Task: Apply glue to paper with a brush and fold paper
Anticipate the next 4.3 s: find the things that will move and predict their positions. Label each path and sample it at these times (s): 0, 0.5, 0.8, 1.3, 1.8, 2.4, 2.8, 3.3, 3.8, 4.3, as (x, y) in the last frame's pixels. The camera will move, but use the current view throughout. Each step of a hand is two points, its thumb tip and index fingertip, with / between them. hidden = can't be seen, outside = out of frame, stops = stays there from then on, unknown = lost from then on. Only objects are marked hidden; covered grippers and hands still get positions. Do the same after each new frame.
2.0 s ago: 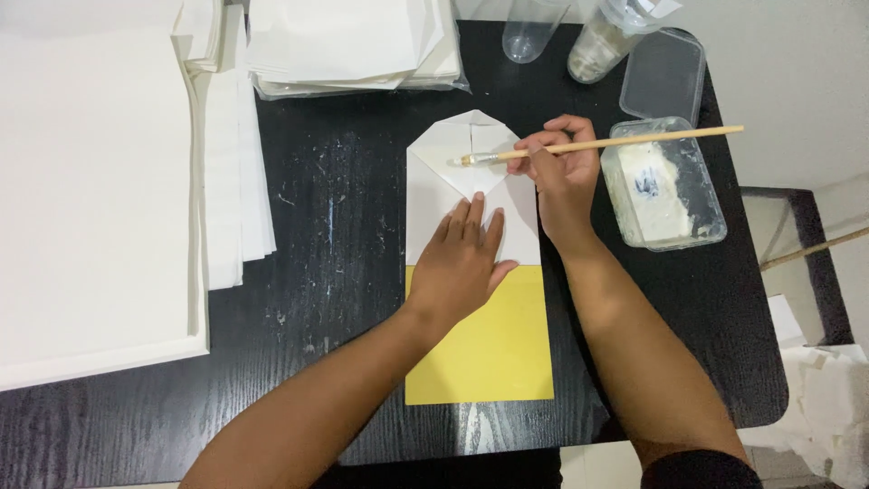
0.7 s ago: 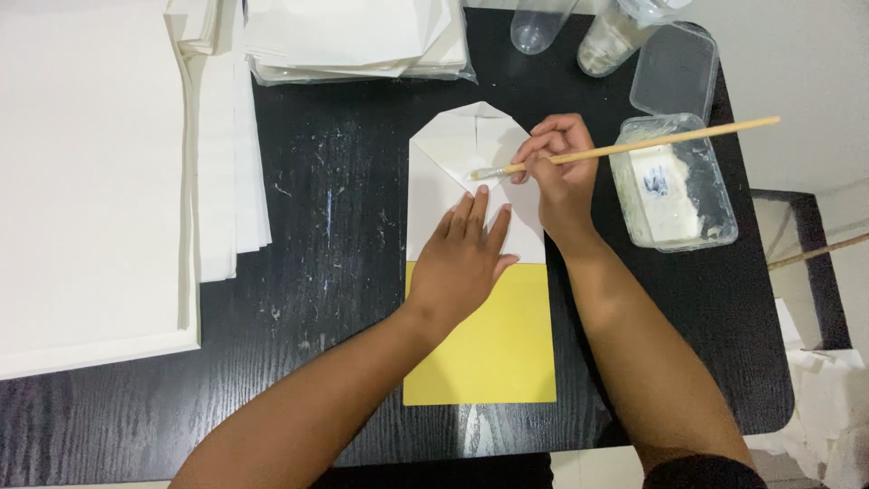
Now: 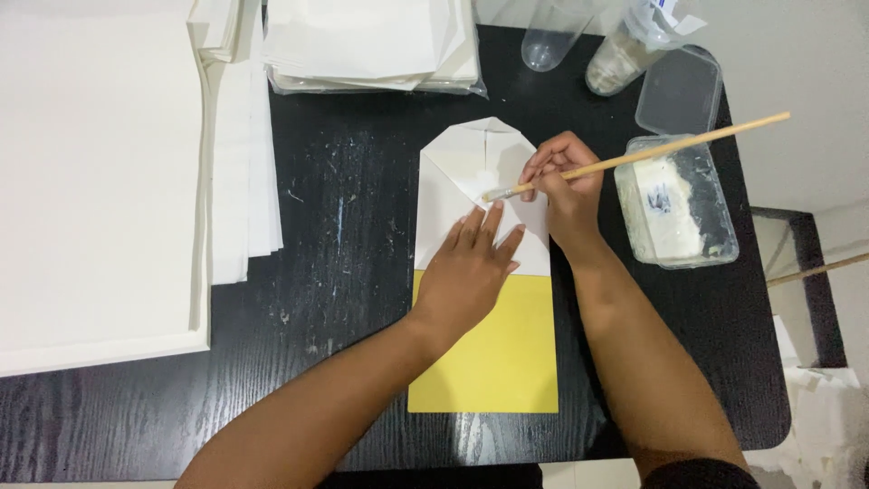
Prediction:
wooden glue brush: (635, 156) (627, 160) (628, 164) (648, 159) (628, 133) (628, 123) (629, 120) (624, 115) (625, 115) (663, 115)
left hand: (517, 262)/(520, 226) (518, 264)/(519, 226) (517, 265)/(518, 227) (519, 264)/(513, 234) (469, 214)/(492, 178) (473, 207)/(486, 196) stops
right hand: (532, 175)/(538, 165) (538, 162)/(546, 142) (527, 179)/(530, 164) (567, 154)/(573, 143) (561, 142)/(576, 133) (540, 154)/(555, 145) (547, 148)/(565, 143) (536, 148)/(558, 146) (532, 152)/(557, 152) (557, 138)/(581, 145)

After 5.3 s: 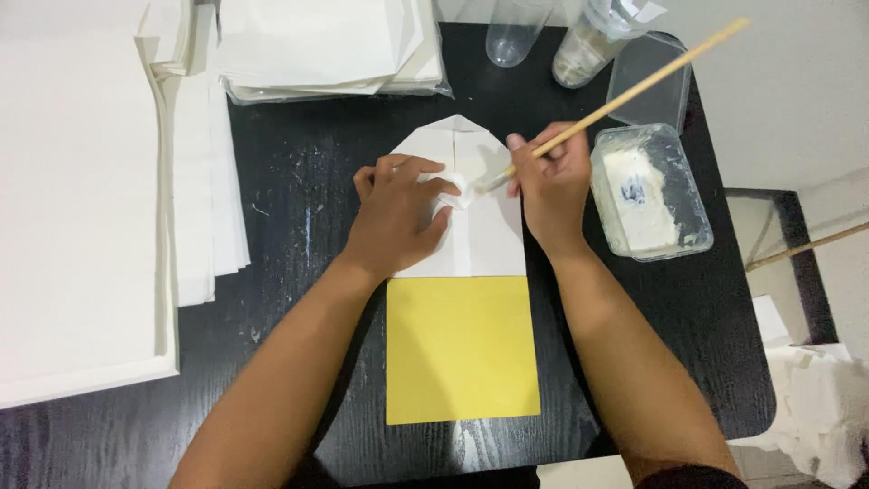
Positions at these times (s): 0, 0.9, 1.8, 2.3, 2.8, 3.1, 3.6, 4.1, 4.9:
wooden glue brush: (607, 107) (620, 105) (705, 204) (643, 194) stops
left hand: (446, 213)/(455, 197) (445, 214)/(456, 192) (466, 237)/(485, 188) (469, 238)/(478, 188) (469, 236)/(480, 184) (440, 209)/(441, 153) (433, 194)/(444, 173) (443, 197)/(440, 172) (445, 197)/(460, 173)
right hand: (513, 140)/(536, 140) (522, 136)/(543, 137) (678, 136)/(666, 145) (675, 160)/(655, 158) (691, 158)/(667, 141) (523, 209)/(513, 184) (485, 212)/(467, 172) (471, 192)/(467, 168) (471, 177)/(472, 162)

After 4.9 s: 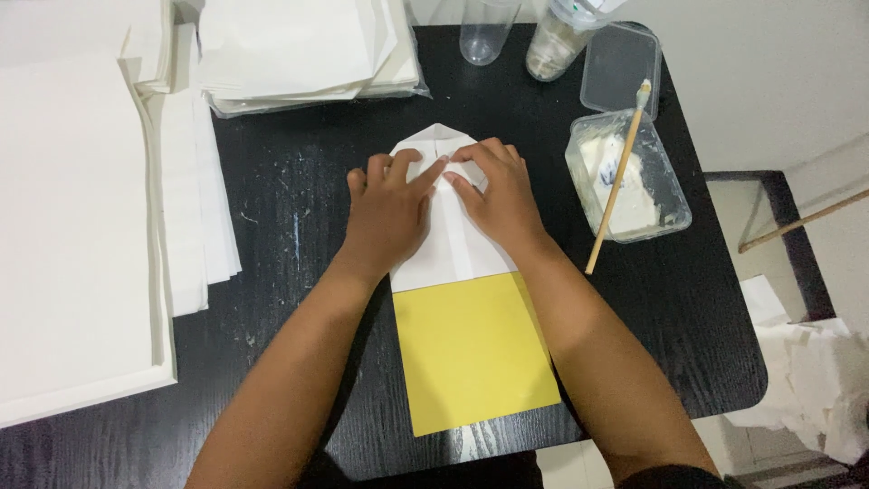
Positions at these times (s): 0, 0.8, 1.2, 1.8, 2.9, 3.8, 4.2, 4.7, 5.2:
left hand: (428, 194)/(441, 170) (432, 209)/(413, 201) (442, 212)/(429, 174) (426, 214)/(419, 194) (438, 204)/(415, 192) (445, 208)/(426, 194) (440, 208)/(426, 191) (454, 219)/(436, 183) (550, 266)/(576, 194)
right hand: (451, 173)/(452, 159) (452, 188)/(443, 161) (462, 186)/(461, 177) (466, 193)/(453, 180) (482, 199)/(456, 183) (480, 197)/(452, 168) (487, 192)/(468, 186) (489, 200)/(481, 182) (640, 176)/(620, 148)

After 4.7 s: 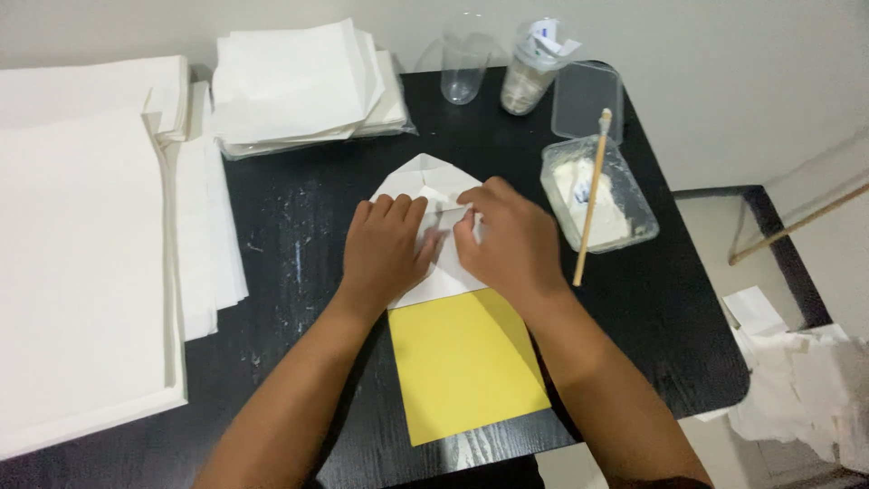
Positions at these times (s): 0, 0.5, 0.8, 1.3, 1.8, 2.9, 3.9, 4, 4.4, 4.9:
wooden glue brush: (592, 197) (592, 197) (593, 196) (748, 201) (687, 194) (679, 196) (621, 217) (569, 198) (485, 162) (499, 171)
white folded paper bag with yellow insert: (449, 296) (449, 294) (449, 294) (449, 294) (449, 294) (449, 294) (449, 294) (449, 296) (432, 316) (422, 335)
clear plastic tub of white glue: (599, 194) (599, 194) (599, 194) (573, 198) (559, 184) stops
left hand: (441, 238)/(423, 206) (530, 277)/(548, 210) (567, 273)/(577, 209) (564, 261)/(550, 221) (566, 254)/(541, 210) (565, 257)/(540, 210) (435, 247)/(397, 190) (428, 256)/(399, 194) (405, 278)/(385, 215) (431, 264)/(422, 229)
right hand: (470, 219)/(463, 203) (605, 192)/(585, 168) (601, 198)/(581, 188) (695, 195)/(667, 180) (622, 181)/(633, 169) (615, 184)/(624, 169) (548, 182)/(560, 177) (509, 174)/(511, 166) (465, 157)/(454, 156) (478, 164)/(467, 165)

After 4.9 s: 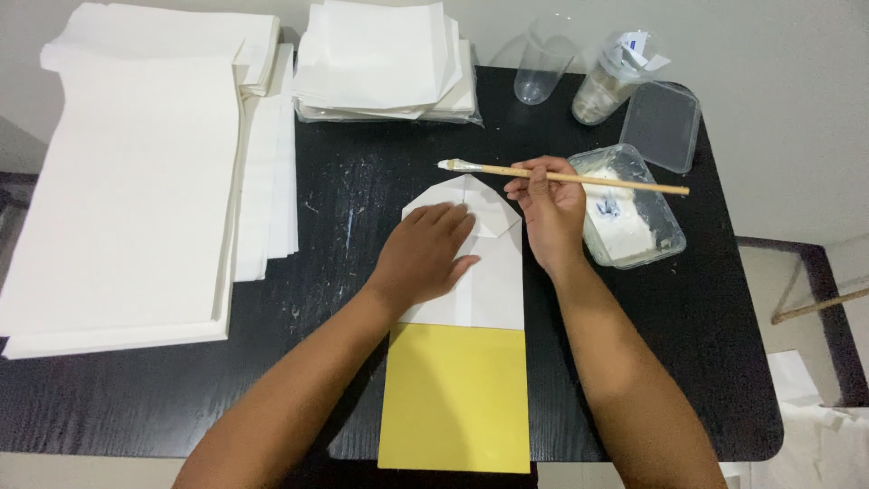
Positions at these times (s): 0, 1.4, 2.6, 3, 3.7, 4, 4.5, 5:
wooden glue brush: (562, 177) (556, 200) (554, 204) (585, 180) (576, 181) (568, 179) (567, 190) (567, 200)
left hand: (475, 257)/(472, 222) (501, 251)/(485, 204) (500, 251)/(484, 203) (504, 256)/(484, 204) stops
right hand: (543, 166)/(530, 166) (492, 194)/(507, 167) (495, 188)/(507, 163) (532, 162)/(533, 160) (510, 169)/(520, 166) (493, 176)/(504, 167) (497, 178)/(512, 166) (487, 193)/(500, 175)

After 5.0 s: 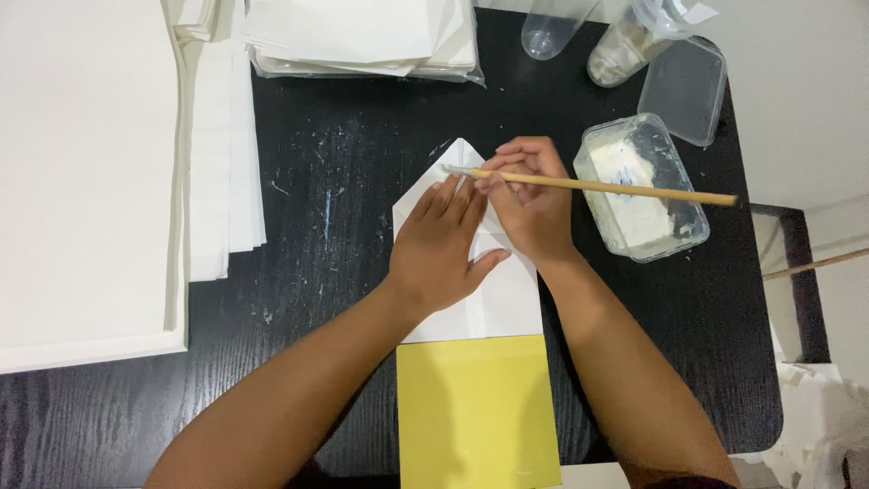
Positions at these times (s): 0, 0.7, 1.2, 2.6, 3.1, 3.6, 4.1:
wooden glue brush: (588, 185) (595, 198) (590, 188) (618, 180) (601, 174) (611, 169) (629, 152)
right hand: (493, 173)/(508, 152) (502, 165)/(518, 151) (491, 176)/(508, 157) (526, 162)/(544, 146) (510, 157)/(529, 140) (517, 155)/(536, 137) (535, 142)/(547, 131)

